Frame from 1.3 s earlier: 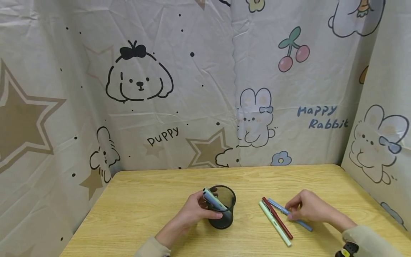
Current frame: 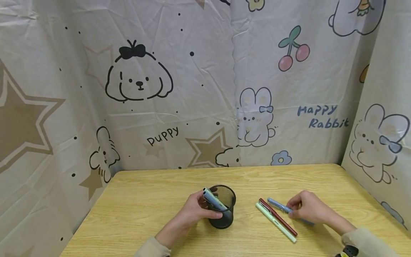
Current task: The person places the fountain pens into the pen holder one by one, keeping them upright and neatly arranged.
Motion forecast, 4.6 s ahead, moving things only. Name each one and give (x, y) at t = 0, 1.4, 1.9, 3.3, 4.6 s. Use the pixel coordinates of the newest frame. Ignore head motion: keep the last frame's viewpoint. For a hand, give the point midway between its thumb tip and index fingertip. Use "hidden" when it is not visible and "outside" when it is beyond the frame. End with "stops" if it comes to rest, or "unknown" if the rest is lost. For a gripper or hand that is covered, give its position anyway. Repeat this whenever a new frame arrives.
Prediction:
blue fountain pen: (290, 212) (283, 203) (278, 201) (260, 196) (247, 187)
right hand: (285, 210) (278, 201) (273, 198) (256, 195) (244, 188)

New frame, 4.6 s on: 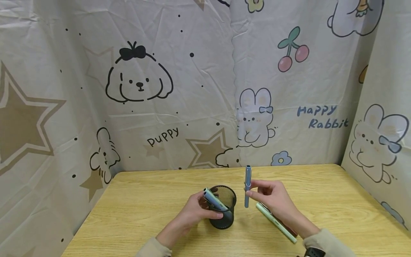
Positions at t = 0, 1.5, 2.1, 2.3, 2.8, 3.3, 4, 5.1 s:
blue fountain pen: (247, 187) (229, 180) (225, 185) (224, 187) (222, 190) (217, 197) stops
right hand: (244, 188) (227, 182) (223, 185) (222, 186) (220, 190) (235, 184) (265, 192) (275, 210)

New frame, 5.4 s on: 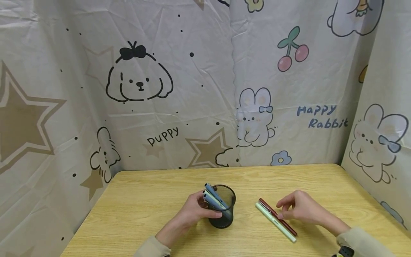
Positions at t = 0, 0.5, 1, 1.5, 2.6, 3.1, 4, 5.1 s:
dark red fountain pen: (278, 217) (278, 217) (280, 214) (280, 213) (282, 213) (282, 211) (279, 205) (273, 201)
right hand: (274, 211) (273, 212) (276, 210) (275, 211) (275, 213) (276, 212) (274, 205) (268, 199)

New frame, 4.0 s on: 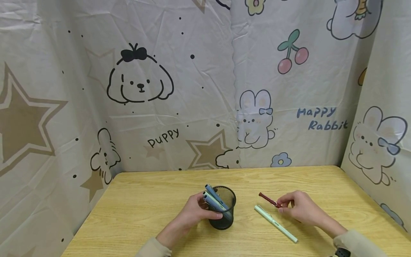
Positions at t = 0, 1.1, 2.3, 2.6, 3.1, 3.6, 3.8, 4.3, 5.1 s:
dark red fountain pen: (279, 207) (273, 202) (257, 194) (253, 191) (245, 182) (235, 179) (233, 180) (229, 183) (227, 186)
right hand: (274, 207) (268, 200) (253, 192) (250, 190) (242, 182) (233, 179) (230, 180) (226, 184) (225, 185)

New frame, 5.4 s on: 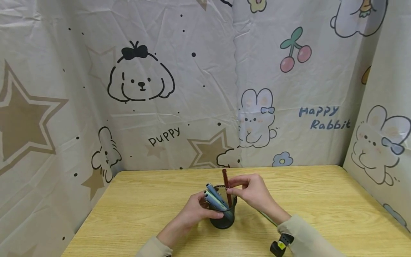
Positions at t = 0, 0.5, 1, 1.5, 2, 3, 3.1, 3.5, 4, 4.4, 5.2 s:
right hand: (226, 186) (242, 186) (261, 199) (268, 207) (272, 217) (272, 222) stops

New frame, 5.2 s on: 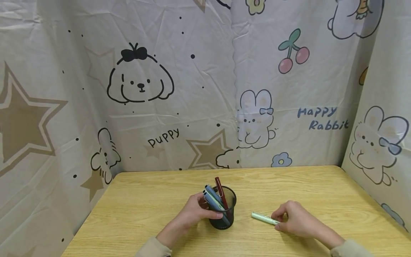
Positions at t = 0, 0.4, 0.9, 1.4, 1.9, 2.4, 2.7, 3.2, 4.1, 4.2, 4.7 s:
mint green fountain pen: (276, 223) (277, 222) (276, 219) (273, 214) (270, 210) (266, 207) (262, 204) (257, 202) (249, 194) (249, 193) (244, 185)
right hand: (270, 222) (270, 221) (270, 218) (268, 214) (266, 208) (262, 204) (258, 203) (253, 200) (247, 192) (246, 192) (240, 187)

